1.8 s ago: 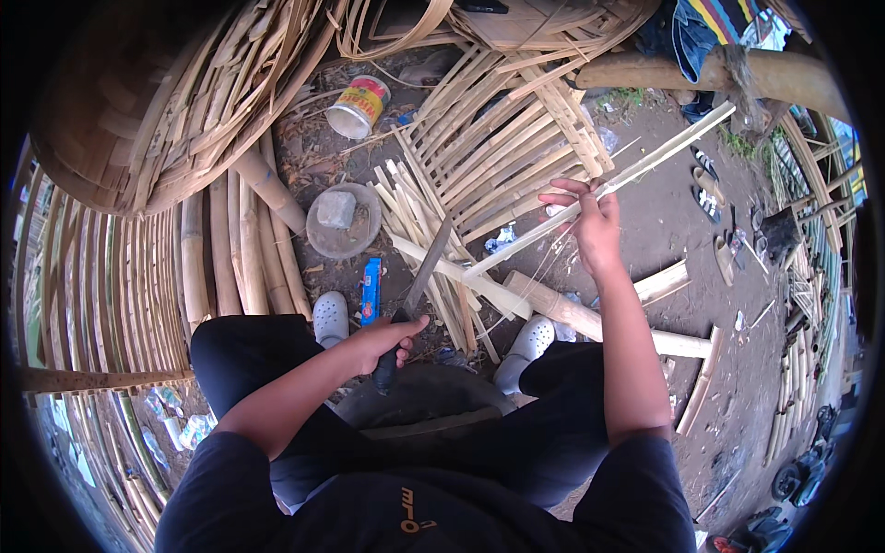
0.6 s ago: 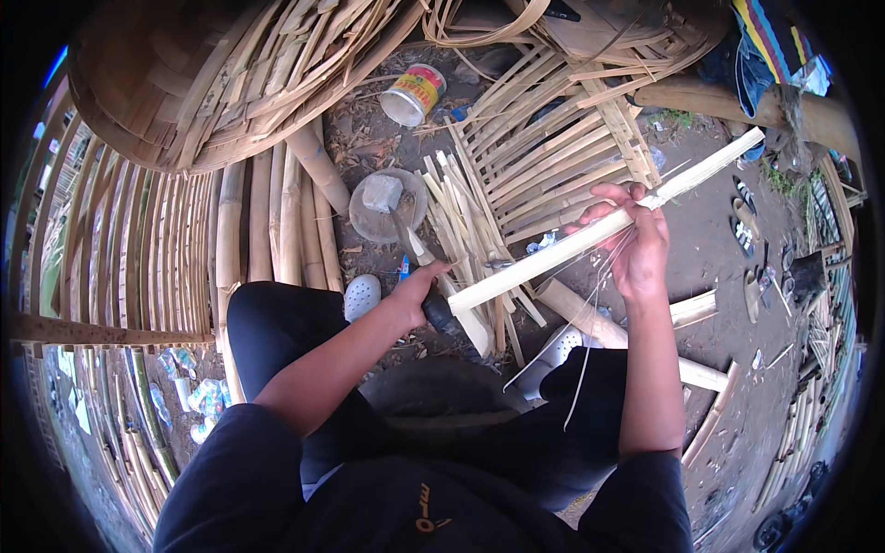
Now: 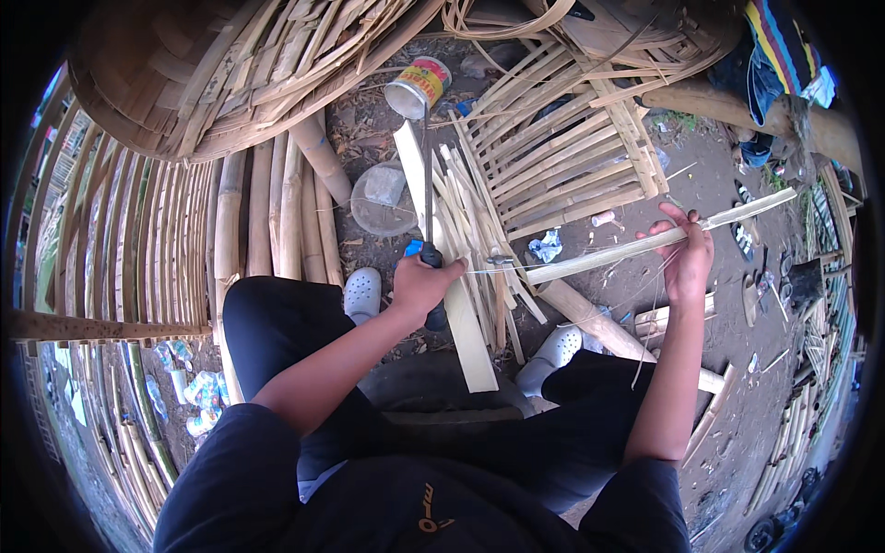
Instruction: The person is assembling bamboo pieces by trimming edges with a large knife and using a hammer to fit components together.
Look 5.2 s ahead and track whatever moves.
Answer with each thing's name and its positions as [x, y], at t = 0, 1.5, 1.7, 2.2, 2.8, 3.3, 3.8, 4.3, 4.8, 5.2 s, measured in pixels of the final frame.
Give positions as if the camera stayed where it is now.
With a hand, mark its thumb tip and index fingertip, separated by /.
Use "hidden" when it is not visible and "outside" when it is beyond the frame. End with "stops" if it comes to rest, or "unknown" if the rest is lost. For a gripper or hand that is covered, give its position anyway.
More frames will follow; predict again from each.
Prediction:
large knife with black handle: [429, 228] [428, 221] [418, 225] [451, 215] [424, 200] [412, 195] [414, 192] [410, 192] [414, 185] [416, 181]
wide bamboo slat with node: [447, 260] [419, 228] [415, 232] [454, 254] [454, 260] [445, 251] [446, 252] [442, 252] [440, 247] [441, 245]
narrow pale bamboo strip: [671, 235] [770, 277] [701, 246] [590, 215] [452, 234] [462, 242] [460, 239] [451, 236] stops
left hand: [459, 268]/[444, 275] [430, 263]/[406, 265] [433, 262]/[412, 263] [465, 284]/[445, 286] [473, 275]/[443, 273] [470, 267]/[444, 262] [464, 264]/[441, 261] [461, 261]/[448, 254] [460, 265]/[431, 259] [457, 258]/[438, 254]
right hand: [685, 220]/[686, 217] [729, 260]/[733, 254] [688, 252]/[689, 245] [567, 244]/[571, 233] [493, 287]/[494, 277] [491, 291]/[478, 281] [479, 294]/[475, 275] [479, 290]/[469, 275] [483, 286]/[488, 277] [479, 277]/[488, 273]

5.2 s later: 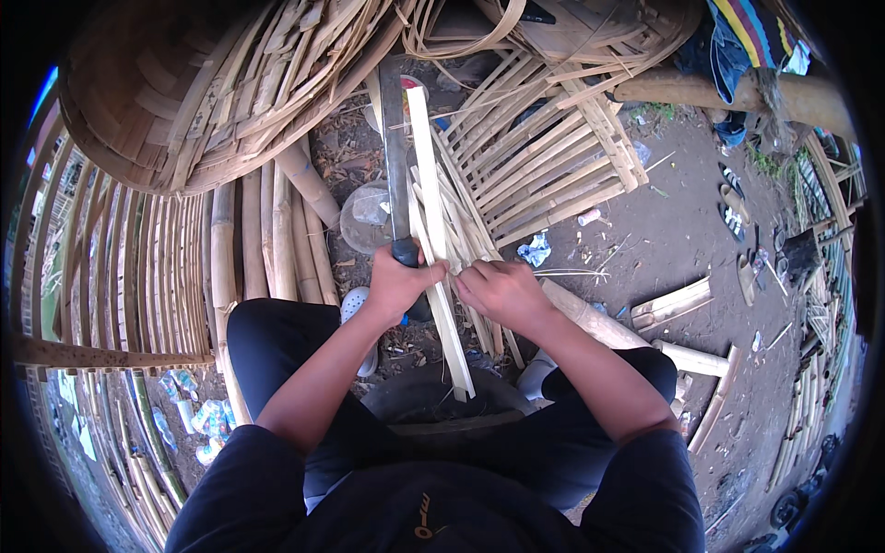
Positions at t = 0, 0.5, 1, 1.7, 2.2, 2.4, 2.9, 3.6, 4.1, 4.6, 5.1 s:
large knife with black handle: [398, 198] [402, 202] [413, 214] [407, 237] [443, 238] [439, 248] [435, 234] [444, 243] [440, 236] [378, 236] [384, 235]
wide bamboo slat with node: [426, 257] [425, 260] [433, 270] [426, 272] [453, 280] [450, 284] [450, 278] [465, 286] [457, 281] [403, 268] [406, 266]
narrow pale bamboo strip: [437, 242] [440, 253] [482, 242] [549, 229] [514, 247] [500, 257] [502, 250] [514, 246] [508, 246] [433, 226] [440, 222]
left hand: [444, 269]/[425, 267] [445, 280]/[419, 274] [446, 288]/[442, 263] [431, 297]/[436, 262] [426, 320]/[463, 300] [419, 316]/[484, 288] [418, 327]/[480, 290] [438, 335]/[483, 309] [425, 345]/[473, 312] [399, 291]/[428, 267] [399, 291]/[432, 265]
right hand: [467, 285]/[475, 281] [452, 299]/[456, 297] [478, 282]/[485, 282] [554, 240]/[549, 246] [527, 246]/[529, 256] [521, 246]/[522, 257] [510, 245]/[509, 254] [532, 253]/[529, 252] [616, 198]/[613, 202] [517, 298]/[519, 295] [590, 200]/[588, 196]

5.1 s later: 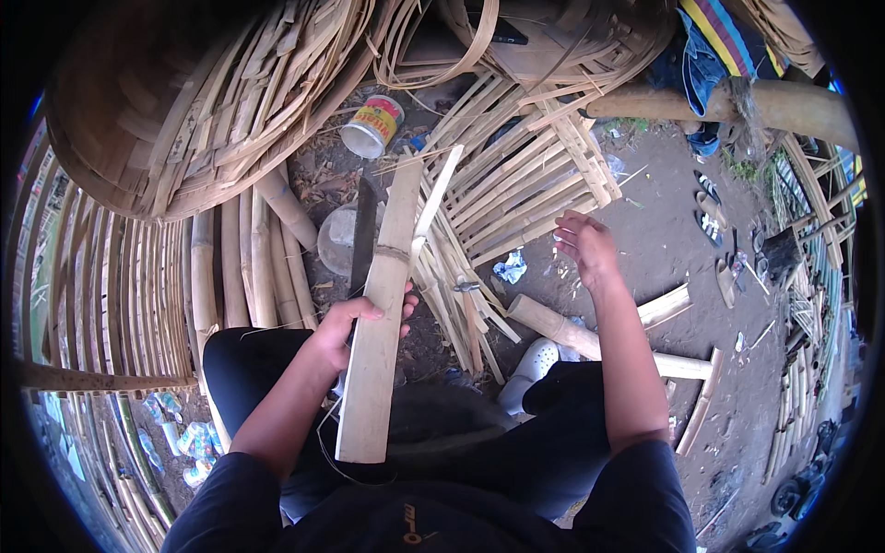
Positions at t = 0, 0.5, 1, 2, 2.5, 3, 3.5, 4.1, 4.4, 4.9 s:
large knife with black handle: [362, 260] [386, 261] [412, 269] [414, 269] [422, 277] [401, 268] [417, 270] [395, 264] [405, 263] [374, 257]
wide bamboo slat with node: [384, 290] [402, 298] [423, 314] [427, 318] [431, 328] [417, 310] [428, 314] [413, 306] [422, 303] [397, 292]
narrow pale bamboo strip: [416, 246] [445, 251] [472, 270] [476, 271] [484, 298] [465, 269] [478, 274] [453, 262] [469, 266] [506, 267]
left hand: [378, 315]/[410, 289] [387, 329]/[432, 293] [402, 352]/[448, 324] [408, 357]/[450, 332] [402, 372]/[450, 346] [400, 346]/[440, 317] [415, 348]/[451, 322] [401, 331]/[438, 303] [408, 340]/[449, 308] [380, 331]/[421, 291]
right hand: [565, 219]/[564, 214] [475, 249]/[479, 240] [514, 223]/[512, 229] [545, 219]/[547, 228] [640, 200]/[635, 207] [637, 228]/[650, 227] [492, 272]/[499, 286] [495, 265]/[502, 262] [468, 270]/[453, 282] [504, 255]/[500, 261]

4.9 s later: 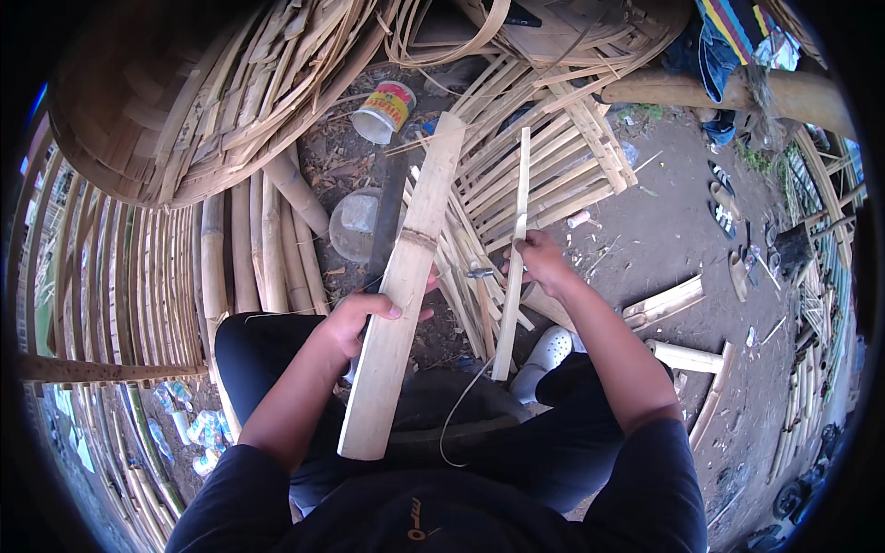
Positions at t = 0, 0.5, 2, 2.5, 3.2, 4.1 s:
large knife with black handle: [383, 242] [426, 271] [415, 252] [381, 261] [359, 260] [360, 260]
wide bamboo slat with node: [407, 276] [433, 316] [432, 293] [395, 302] [381, 295] [382, 297]
narrow pale bamboo strip: [517, 252] [524, 228] [581, 205] [617, 204] [514, 262] [454, 220]
left hand: [390, 316]/[431, 275] [408, 351]/[459, 327] [408, 344]/[454, 313] [392, 325]/[419, 302] [385, 308]/[402, 293] [385, 318]/[403, 302]
right hand: [515, 240]/[511, 246] [532, 206]/[524, 209] [598, 184]/[591, 185] [628, 191]/[621, 190] [514, 260]/[509, 260] [501, 224]/[509, 214]

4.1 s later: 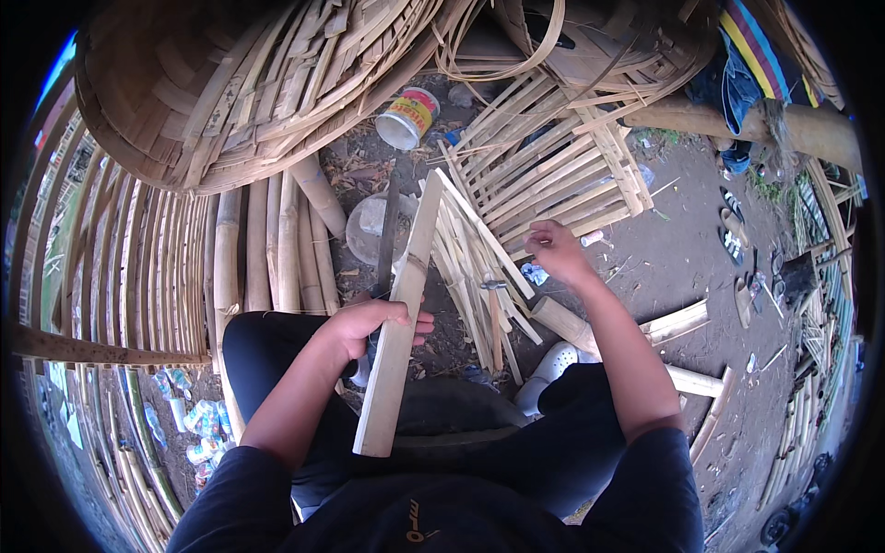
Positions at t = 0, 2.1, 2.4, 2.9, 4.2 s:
large knife with black handle: [384, 263] [406, 269] [406, 269] [414, 277] [359, 272]
wide bamboo slat with node: [404, 301] [542, 239] [540, 240] [521, 248] [554, 230]
left hand: [407, 322]/[423, 308] [437, 309]/[437, 299] [438, 309]/[440, 303] [447, 306]/[446, 312] [384, 259]/[391, 263]
right hand: [523, 239]/[531, 229] [555, 236]/[561, 217] [545, 236]/[553, 217] [536, 240]/[541, 230] [536, 241]/[557, 216]

